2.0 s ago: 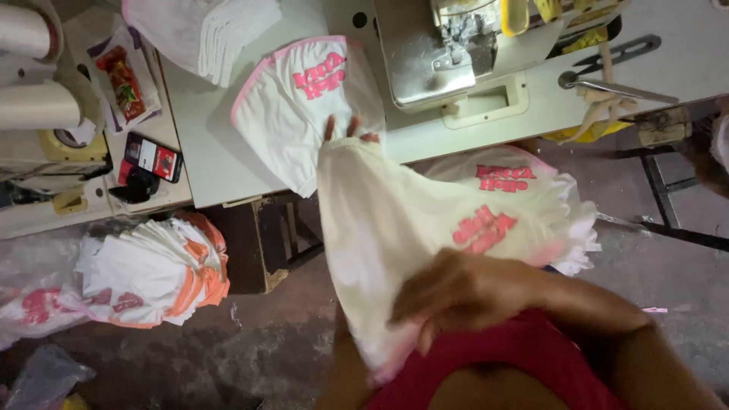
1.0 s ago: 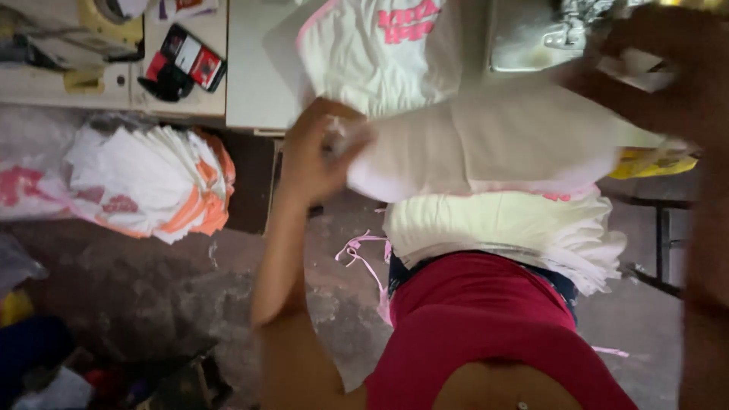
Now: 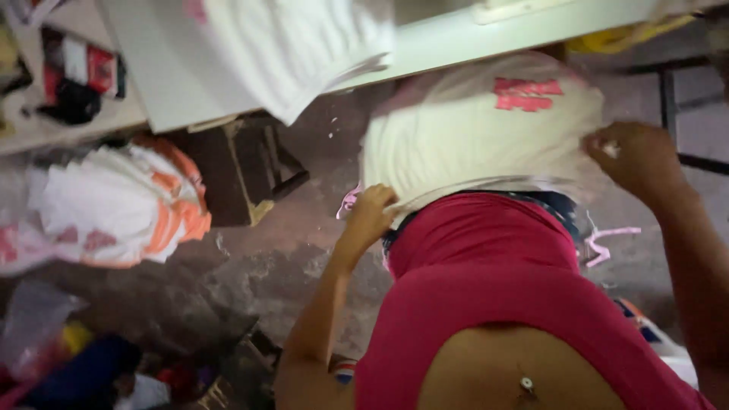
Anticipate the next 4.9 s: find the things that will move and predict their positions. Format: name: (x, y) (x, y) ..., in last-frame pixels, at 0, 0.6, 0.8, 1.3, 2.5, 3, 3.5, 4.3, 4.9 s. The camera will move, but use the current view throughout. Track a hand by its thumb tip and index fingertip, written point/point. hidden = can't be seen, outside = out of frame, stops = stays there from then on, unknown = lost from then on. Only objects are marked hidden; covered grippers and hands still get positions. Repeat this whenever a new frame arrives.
white shorts with pink trim and print: (484, 137) (505, 140) (435, 159) (469, 96) outside outside outside outside outside
left hand: (407, 206)/(395, 204) (356, 203)/(361, 204) (221, 194)/(277, 178) (478, 65)/(462, 62) outside outside outside outside outside
right hand: (577, 146)/(580, 141) (680, 119)/(689, 114) (623, 23)/(628, 5) (487, 54)/(484, 36) outside outside (504, 17)/outside (500, 34)/(501, 32) outside/(493, 11)

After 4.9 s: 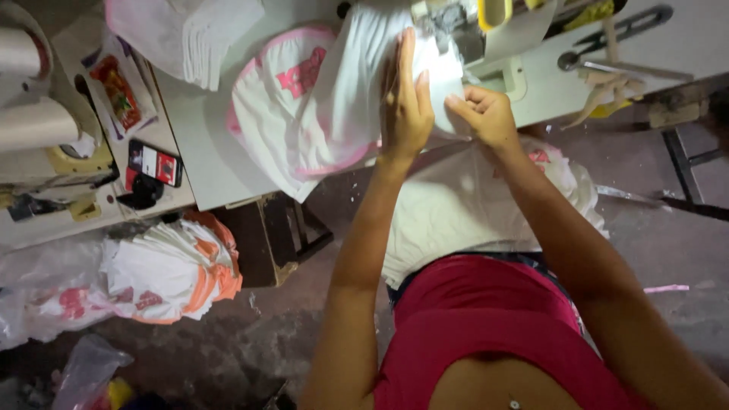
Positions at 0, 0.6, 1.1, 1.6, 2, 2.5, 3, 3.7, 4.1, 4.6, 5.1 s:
white shorts with pink trim and print: (364, 91) (385, 88) (361, 52) (372, 91) (405, 136) (393, 198) (378, 240) (396, 195) (424, 229) (431, 159) (355, 209)
left hand: (421, 76)/(412, 39) (431, 145)/(450, 123) (396, 59)/(413, 33) (416, 130)/(393, 99) (467, 162)/(448, 127) (378, 107)/(385, 94) (396, 144)/(402, 101) (392, 171)/(381, 183) (445, 342)/(443, 276) (385, 228)/(376, 220) (251, 191)/(248, 197)
right hand: (448, 104)/(453, 112) (461, 129)/(465, 134) (449, 67)/(465, 101) (411, 96)/(424, 126) (468, 92)/(467, 116) (414, 287)/(399, 243) (394, 168)/(393, 160) (418, 176)/(408, 188) (481, 201)/(468, 207) (496, 166)/(529, 147) (390, 75)/(381, 66)

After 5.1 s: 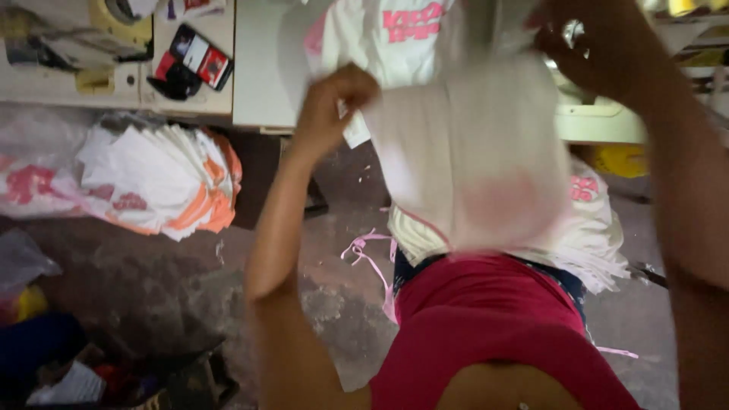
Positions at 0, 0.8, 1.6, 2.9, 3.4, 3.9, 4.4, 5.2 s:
white shorts with pink trim and print: (469, 154) (433, 21) stops
white shorts with pink trim and print: (581, 228) (510, 204) (552, 212) (578, 147) (514, 63) (506, 50) (503, 55) (513, 52)
left hand: (368, 99)/(366, 104) (431, 229)/(421, 217) (428, 221)/(418, 230) (446, 120)/(445, 103) (583, 34)/(576, 45) (568, 13)/(567, 6) (562, 55)/(583, 51) (558, 66)/(570, 67)
right hand: (549, 36)/(547, 23) (596, 184)/(578, 170) (661, 262)/(660, 262) (717, 139)/(716, 126) (588, 51)/(586, 55) (602, 27)/(592, 52) (547, 124)/(544, 135) (546, 134)/(545, 148)

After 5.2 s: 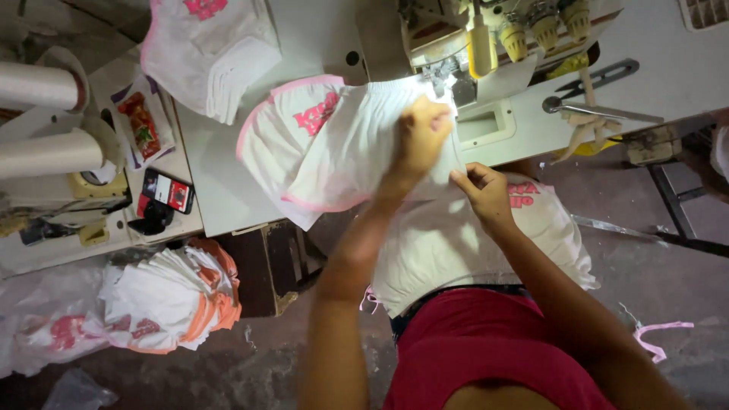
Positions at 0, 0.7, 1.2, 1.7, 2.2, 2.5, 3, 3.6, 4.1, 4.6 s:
white shorts with pink trim and print: (370, 142) (366, 132) (385, 126) (374, 98) (371, 94) (384, 117) (408, 166) (364, 225) (414, 218) (368, 223)
left hand: (436, 119)/(445, 118) (416, 128)/(413, 95) (436, 176)/(455, 156) (408, 124)/(430, 92) (398, 93)/(405, 60) (416, 153)/(395, 124) (471, 186)/(458, 156) (359, 130)/(373, 130) (389, 223)/(339, 221) (269, 249)/(263, 251)
right hand: (453, 173)/(457, 185) (450, 145)/(452, 151) (464, 164)/(465, 177) (452, 124)/(458, 133) (428, 114)/(416, 118) (410, 140)/(411, 143) (472, 119)/(474, 142) (427, 217)/(410, 206) (477, 183)/(503, 158) (542, 136)/(528, 71)

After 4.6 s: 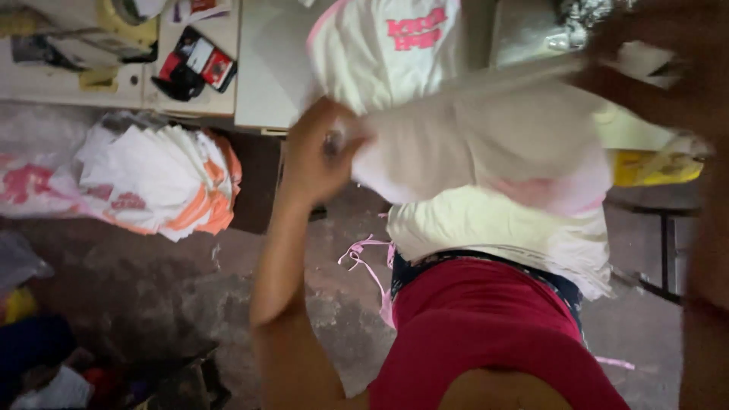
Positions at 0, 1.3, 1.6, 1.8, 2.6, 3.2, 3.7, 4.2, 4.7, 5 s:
white shorts with pink trim and print: (478, 142) (403, 35) stops
white shorts with pink trim and print: (490, 230) (510, 215) (516, 215) (546, 214) (523, 151) (491, 94) (482, 88) (479, 82) (499, 84) (502, 80)
left hand: (366, 131)/(357, 131) (412, 239)/(420, 238) (420, 228)/(418, 229) (380, 199)/(399, 186) (548, 142)/(542, 139) (525, 23)/(529, 2) (564, 35)/(564, 21) (556, 71)/(583, 65) (558, 7)/outside (523, 12)/(534, 13)
right hand: (705, 108)/outside (584, 280)/(587, 272) (633, 292)/(640, 279) (706, 194)/(707, 190) (554, 135)/(556, 128) (590, 54)/(588, 52) (594, 41)/(590, 57) (545, 119)/(548, 122) (552, 123)/(549, 134) (551, 132)/(547, 138)

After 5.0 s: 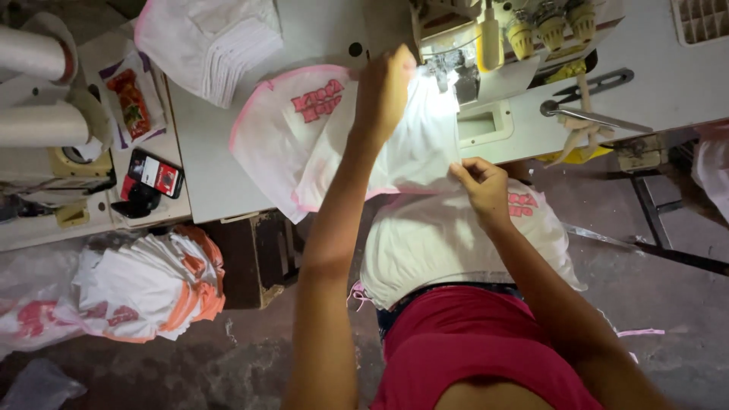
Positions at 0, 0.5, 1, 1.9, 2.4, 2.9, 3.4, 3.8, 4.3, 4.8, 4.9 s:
white shorts with pink trim and print: (393, 137) (377, 134) (381, 124) (363, 92) (372, 115) (402, 156) (379, 213) (392, 230) (437, 192) (379, 224) (354, 223)
left hand: (395, 73)/(403, 73) (446, 112)/(420, 78) (428, 161)/(435, 131) (399, 89)/(418, 66) (414, 152)/(393, 122) (468, 172)/(459, 142) (387, 123)/(391, 101) (420, 170)/(403, 125) (378, 215)/(337, 209) (270, 238)/(263, 234) (230, 208)/(239, 196)
right hand: (452, 166)/(451, 172) (454, 160)/(453, 169) (448, 159)/(452, 166) (448, 101)/(466, 131) (412, 124)/(421, 151) (471, 107)/(470, 130) (415, 181)/(419, 165) (438, 172)/(426, 169) (511, 174)/(528, 151) (407, 145)/(421, 138) (371, 117)/(389, 107)

